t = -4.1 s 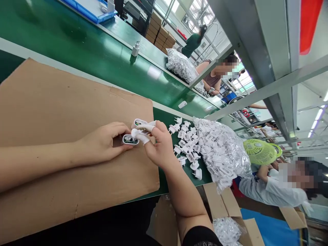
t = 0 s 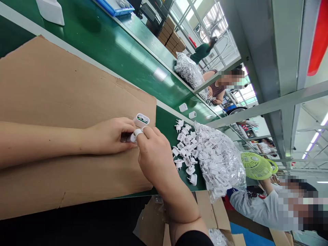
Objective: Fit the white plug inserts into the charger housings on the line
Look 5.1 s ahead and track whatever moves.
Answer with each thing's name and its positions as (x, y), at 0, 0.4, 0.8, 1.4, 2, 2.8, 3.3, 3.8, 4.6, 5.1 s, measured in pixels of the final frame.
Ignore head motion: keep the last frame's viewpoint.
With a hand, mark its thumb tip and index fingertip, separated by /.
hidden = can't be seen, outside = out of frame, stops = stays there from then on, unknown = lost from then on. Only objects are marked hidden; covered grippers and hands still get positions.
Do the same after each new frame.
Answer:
white charger housing: (128, 137) (130, 137) (125, 132) (127, 64) (104, 49) (104, 49) (104, 49) (104, 49) (104, 49) hidden
white charger housing: (183, 107) (183, 107) (183, 107) (183, 107) (176, 93) (142, 135) (135, 133) (133, 134) (136, 71) (120, 55)
white two-pin plug insert: (135, 136) (136, 135) (125, 126) (128, 58) (104, 39) (104, 39) (104, 39) (104, 39) (104, 39) hidden
white two-pin plug insert: hidden hidden hidden hidden (162, 118) (166, 119) (144, 130) (138, 132) (138, 66) (124, 49)
left hand: (137, 141)/(135, 142) (139, 142)/(137, 142) (133, 138)/(135, 131) (141, 74)/(132, 64) (165, 93)/(167, 89) (139, 140)/(139, 135) (139, 139)/(139, 135) (137, 138)/(136, 137) (139, 78)/(134, 69) unknown
right hand: (146, 142)/(138, 145) (146, 141)/(138, 138) (149, 124)/(147, 117) (174, 126)/(175, 122) (161, 127)/(160, 121) (162, 123)/(165, 112) (144, 133)/(142, 128) (143, 133)/(141, 135) (168, 117)/(179, 113) (172, 122)/(176, 116)

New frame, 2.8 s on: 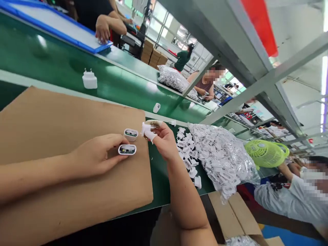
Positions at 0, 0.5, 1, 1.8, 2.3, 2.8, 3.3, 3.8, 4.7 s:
white charger housing: (127, 150) (122, 150) (121, 151) (118, 94) (103, 84) stops
white charger housing: (156, 107) (156, 107) (156, 107) (156, 107) (156, 107) (142, 120) (121, 140) (127, 139) (130, 144)
white two-pin plug insert: (147, 130) (129, 145) (125, 148) (118, 89) (105, 79) stops
white two-pin plug insert: hidden hidden hidden hidden hidden (147, 121) (143, 125) (145, 138) (137, 141)
left hand: (126, 155)/(128, 150) (127, 155)/(129, 150) (126, 154)/(127, 152) (121, 99)/(116, 93) unknown
right hand: (144, 134)/(147, 123) (132, 148)/(129, 143) (133, 148)/(131, 150) (158, 126)/(169, 119) (164, 130)/(166, 123) (155, 123)/(152, 119) (149, 123)/(148, 122) (132, 140)/(136, 133) (133, 145)/(125, 144)

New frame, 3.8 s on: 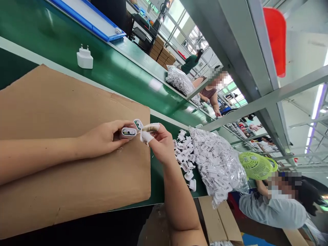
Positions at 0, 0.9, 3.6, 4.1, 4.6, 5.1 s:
white charger housing: (138, 124) (138, 124) (138, 124) (143, 131) (142, 134) (137, 134)
white charger housing: (129, 133) (129, 138) (99, 67) stops
white two-pin plug insert: (145, 135) (136, 136) (99, 60) stops
white two-pin plug insert: hidden hidden (171, 133) (170, 132) (149, 130) (140, 131)
left hand: (131, 139)/(135, 127) (132, 143)/(135, 135) (149, 119)/(149, 103) (147, 140)/(145, 130) (145, 140)/(141, 139) (144, 140)/(137, 140)
right hand: (142, 134)/(145, 128) (139, 140)/(130, 138) (156, 131)/(156, 124) (156, 129)/(157, 125) (147, 135)/(150, 128) (152, 136)/(145, 137)

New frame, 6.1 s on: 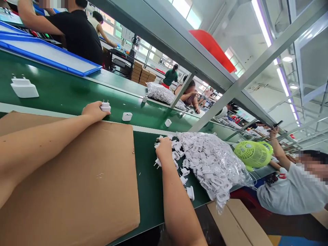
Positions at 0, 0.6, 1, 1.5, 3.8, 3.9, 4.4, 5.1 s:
white charger housing: (105, 109) (90, 108) (90, 108) (90, 108) hidden hidden hidden hidden
white charger housing: (127, 117) (126, 119) (124, 151) (111, 150) hidden hidden (75, 104) (75, 104)
white charger housing: (168, 122) (168, 122) (168, 122) (168, 122) (134, 114) (132, 113) (123, 148) (108, 149)
white two-pin plug insert: (105, 105) (90, 102) (90, 102) (90, 102) hidden hidden hidden hidden
white two-pin plug insert: (159, 141) (147, 139) (144, 146) (133, 150) hidden hidden (74, 98) (74, 98)
white two-pin plug insert: hidden hidden hidden hidden (169, 150) (167, 146) (144, 144) (108, 146)
left hand: (112, 113)/(104, 107) (127, 120)/(124, 117) (132, 159)/(130, 150) (130, 156)/(127, 156) (133, 114)/(129, 113) (134, 113)/(127, 112) (128, 155)/(126, 141) (125, 156)/(123, 155)
right hand: (160, 146)/(157, 140) (143, 138)/(145, 136) (140, 143)/(144, 136) (137, 152)/(129, 149) (147, 131)/(151, 128) (146, 131)/(149, 129) (138, 137)/(140, 140) (127, 150)/(123, 146)

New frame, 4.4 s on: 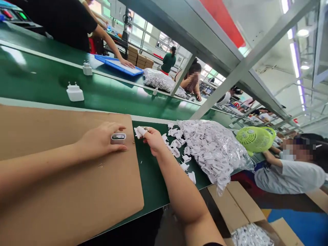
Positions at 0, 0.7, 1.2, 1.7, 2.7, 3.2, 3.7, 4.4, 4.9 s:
white charger housing: (118, 138) (121, 143) (115, 143) (112, 143) (97, 96) (33, 78) (33, 78) (33, 78) hidden
white two-pin plug insert: (139, 132) (101, 136) (96, 139) (95, 140) (97, 91) (26, 68) (26, 68) (26, 68) hidden
white two-pin plug insert: hidden hidden hidden hidden hidden hidden (174, 143) (108, 143) (106, 146)
left hand: (127, 145)/(124, 132) (125, 146)/(123, 146) (124, 147)/(117, 149) (124, 147)/(119, 149) (105, 100)/(97, 95) (103, 96)/(88, 79) (100, 93)/(96, 85) (107, 103)/(107, 102) (108, 107)/(108, 109)
right hand: (136, 127)/(139, 130) (126, 140)/(121, 137) (129, 140)/(123, 145) (129, 141)/(124, 145) (138, 153)/(152, 129) (167, 160)/(180, 153) (169, 144)/(170, 138) (98, 153)/(104, 129) (108, 152)/(102, 141)

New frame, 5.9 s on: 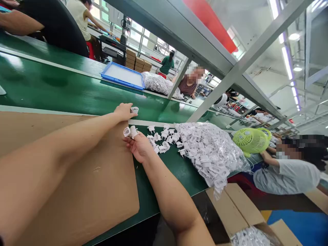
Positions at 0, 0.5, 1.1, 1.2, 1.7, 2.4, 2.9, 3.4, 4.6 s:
white charger housing: (134, 110) (120, 127) (96, 148) (96, 147) (98, 148) (101, 154) (108, 109) (111, 103) (147, 142)
white two-pin plug insert: (128, 132) (133, 131) (117, 143) (116, 143) (116, 144) (115, 143) (105, 104) (114, 104) (155, 122)
left hand: (137, 113)/(132, 105) (124, 129)/(124, 124) (115, 152)/(116, 147) (115, 152)/(116, 147) (115, 151)/(115, 149) (113, 151)/(114, 147) (112, 112)/(104, 110) (119, 112)/(117, 111) unknown
right hand: (126, 125)/(130, 131) (128, 128)/(134, 127) (121, 146)/(111, 142) (121, 147)/(111, 142) (123, 147)/(112, 142) (115, 147)/(115, 140) (104, 148)/(121, 131) (117, 143)/(128, 124) (135, 147)/(157, 127)

